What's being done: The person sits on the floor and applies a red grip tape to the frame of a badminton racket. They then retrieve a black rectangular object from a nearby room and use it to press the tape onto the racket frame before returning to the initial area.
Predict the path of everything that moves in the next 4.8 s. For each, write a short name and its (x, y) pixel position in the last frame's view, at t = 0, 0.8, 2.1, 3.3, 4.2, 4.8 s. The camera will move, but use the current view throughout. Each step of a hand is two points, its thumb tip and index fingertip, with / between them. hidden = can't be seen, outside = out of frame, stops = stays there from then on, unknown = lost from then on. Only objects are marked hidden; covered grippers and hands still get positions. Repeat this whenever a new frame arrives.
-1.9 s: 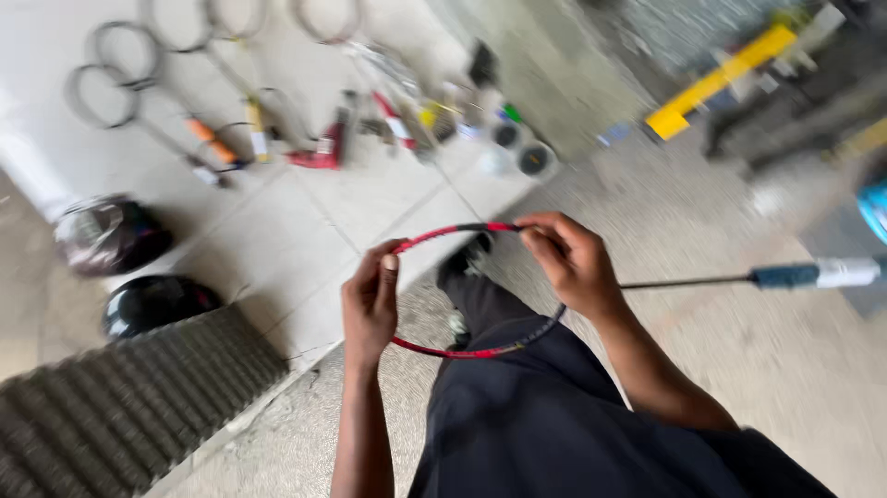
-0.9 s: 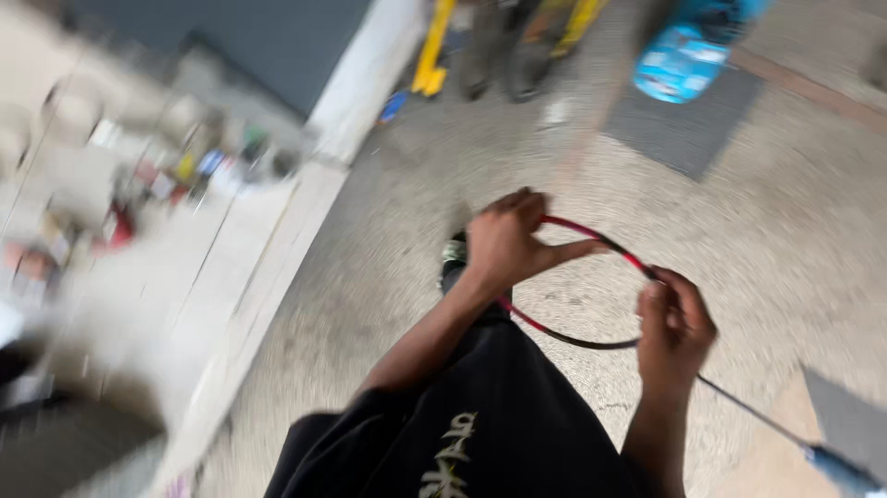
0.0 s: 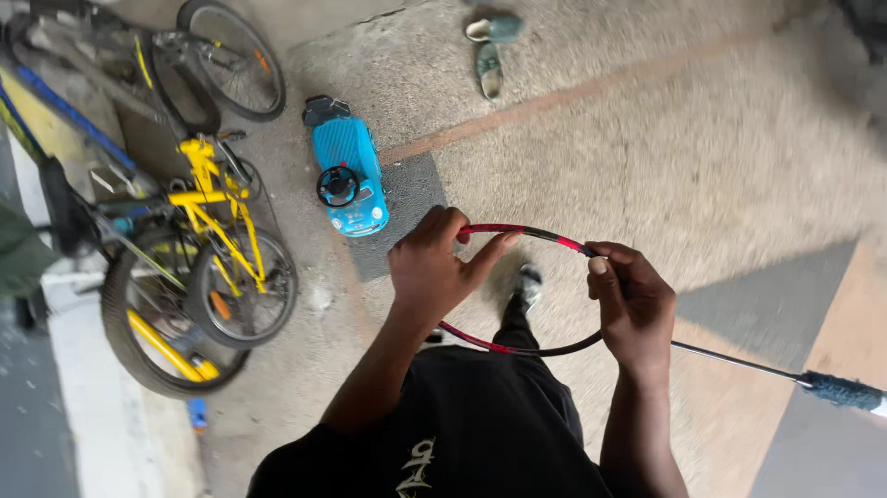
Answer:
red and black unstrung badminton racket with blue grip: (596, 338) (885, 303) outside outside outside outside
left hand: (521, 239)/(464, 246) (771, 243)/(765, 234) outside outside outside outside
right hand: (596, 258)/(588, 248) (868, 238)/(853, 227) outside outside outside outside

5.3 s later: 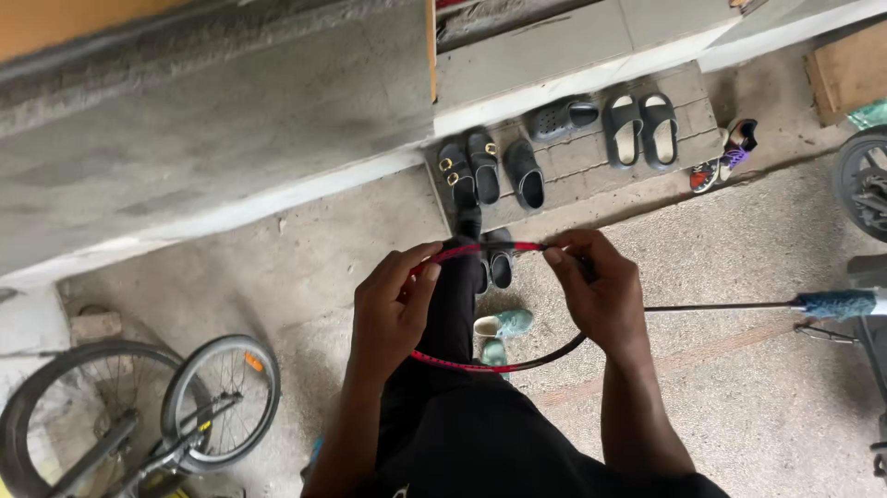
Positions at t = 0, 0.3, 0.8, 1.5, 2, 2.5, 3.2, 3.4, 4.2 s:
red and black unstrung badminton racket with blue grip: (578, 339) (582, 339) (557, 334) (562, 330) (481, 321) (494, 380) (460, 444) (444, 443) (399, 420)
left hand: (433, 267)/(439, 246) (427, 259)/(446, 233) (469, 264)/(505, 235) (451, 349)/(479, 338) (344, 379)/(369, 364) (267, 322)/(287, 279) (406, 346)/(362, 345) (399, 364)/(357, 361) (348, 425)/(299, 405)
right hand: (552, 253)/(551, 246) (562, 250)/(555, 245) (575, 258)/(555, 282) (619, 219)/(591, 218) (470, 245)/(467, 232) (494, 292)/(488, 281) (472, 357)/(465, 346) (460, 372)/(451, 363) (410, 427)/(403, 409)

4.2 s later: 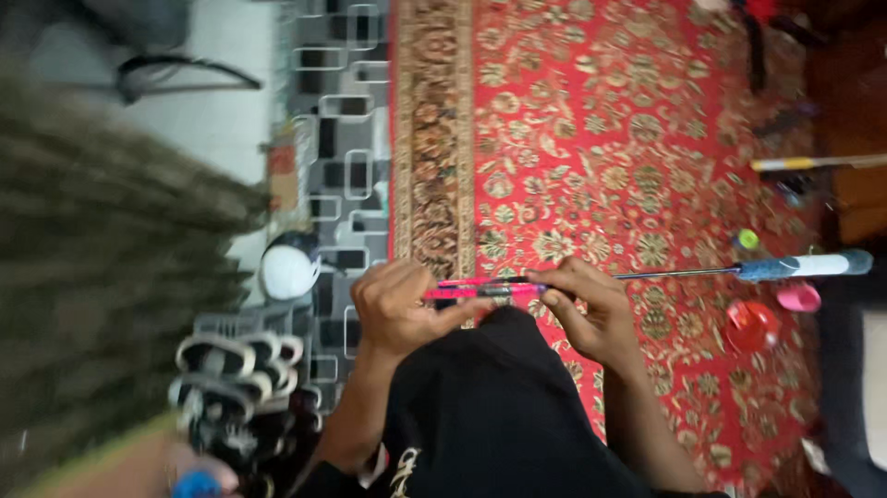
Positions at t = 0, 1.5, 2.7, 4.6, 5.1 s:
red and black unstrung badminton racket with blue grip: (534, 284) (367, 397) (364, 486) outside outside
left hand: (487, 304)/(423, 307) (300, 434)/(295, 440) (241, 411)/(264, 396) unknown
right hand: (543, 290)/(528, 277) (373, 385)/(365, 373) (331, 398)/(321, 393) outside outside

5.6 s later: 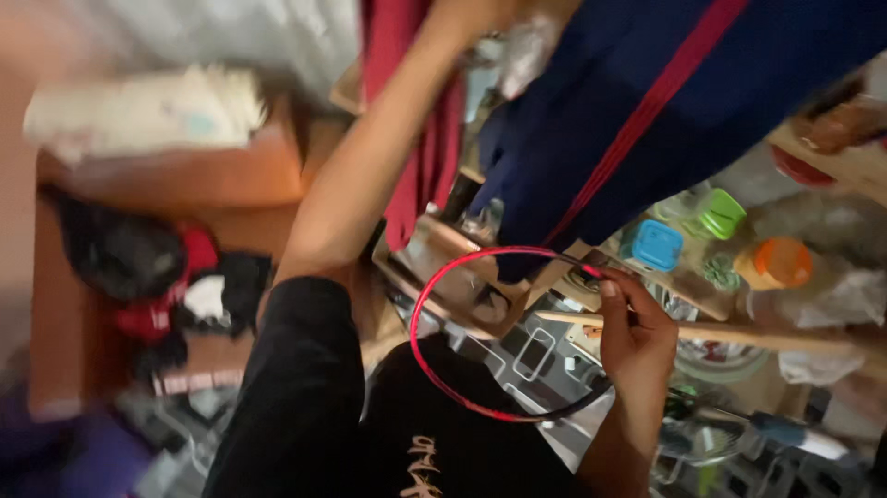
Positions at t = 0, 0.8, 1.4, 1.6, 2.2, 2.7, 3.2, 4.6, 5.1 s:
red and black unstrung badminton racket with blue grip: (601, 389) (537, 401) (476, 418) (454, 399) (382, 408) (368, 422) (362, 424) (258, 410) (232, 425)
long flat black file: hidden (520, 131) (448, 204) (450, 188) (473, 213) (416, 213) (307, 259) (233, 279) (226, 287)
right hand: (610, 273)/(604, 261) (608, 377)/(617, 368) (549, 383)/(554, 374) (518, 387)/(527, 378) (443, 404)/(448, 392) (417, 403)/(428, 396) (399, 372)/(405, 365) (290, 337)/(293, 333) (259, 345)/(264, 341)

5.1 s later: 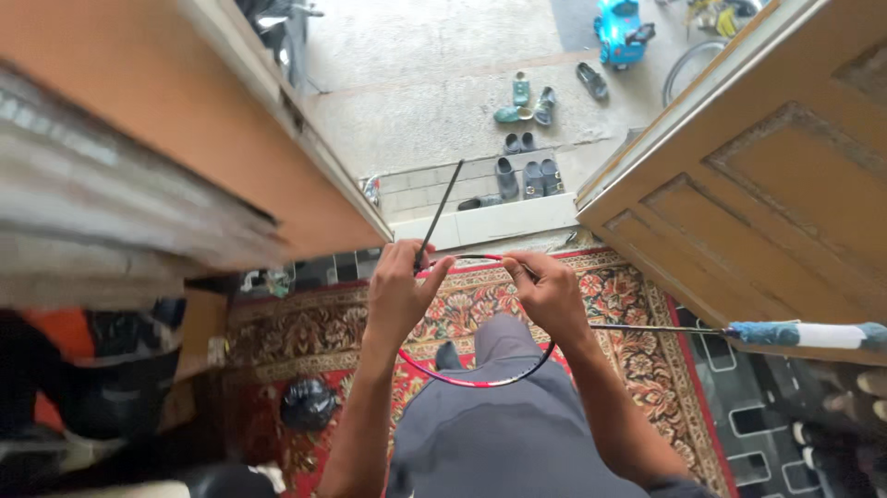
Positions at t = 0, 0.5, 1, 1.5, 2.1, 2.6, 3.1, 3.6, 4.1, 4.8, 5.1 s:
red and black unstrung badminton racket with blue grip: (550, 347) (501, 365) (496, 381) (488, 413) (462, 436) (455, 474) outside outside outside outside outside
long flat black file: (438, 214) (407, 223) (364, 260) (333, 306) (307, 313) (310, 346) (282, 380) (268, 401) (250, 435) (294, 469) (271, 484)
left hand: (454, 259)/(426, 263) (428, 278)/(399, 278) (403, 310)/(371, 321) (387, 347)/(356, 358) (357, 353)/(325, 368) (361, 397)/(330, 406) (327, 430)/(298, 434) (308, 457)/(283, 450) (272, 480)/(259, 486) outside outside
right hand: (506, 258)/(504, 255) (475, 288)/(471, 282) (453, 303)/(450, 297) (429, 338)/(425, 334) (404, 347)/(400, 345) (405, 388)/(401, 383) (384, 424)/(379, 415) (374, 451)/(370, 441) (354, 466)/(355, 453) (362, 495)/(371, 491) outside

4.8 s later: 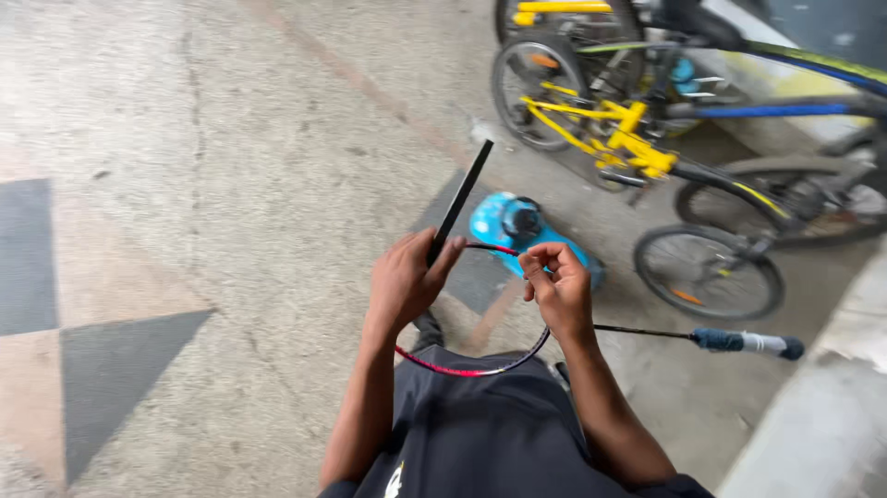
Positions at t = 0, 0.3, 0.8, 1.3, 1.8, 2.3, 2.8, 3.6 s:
red and black unstrung badminton racket with blue grip: (545, 335) (535, 357) (485, 381) (477, 392) (474, 407) (439, 432) (430, 451) (431, 446)
long flat black file: (460, 199) (430, 223) (366, 253) (344, 273) (358, 284) (319, 308) (336, 320) (369, 319)
left hand: (461, 247)/(437, 267) (453, 272)/(419, 283) (393, 301)/(360, 314) (380, 318)/(347, 334) (384, 324)/(356, 340) (361, 353)/(325, 366) (368, 368)/(335, 375) (374, 369)/(350, 370)
right hand: (522, 259)/(528, 258) (506, 275)/(506, 272) (444, 298)/(444, 290) (431, 312)/(428, 306) (436, 324)/(435, 318) (405, 346)/(404, 339) (408, 368)/(408, 361) (425, 375)/(428, 367)

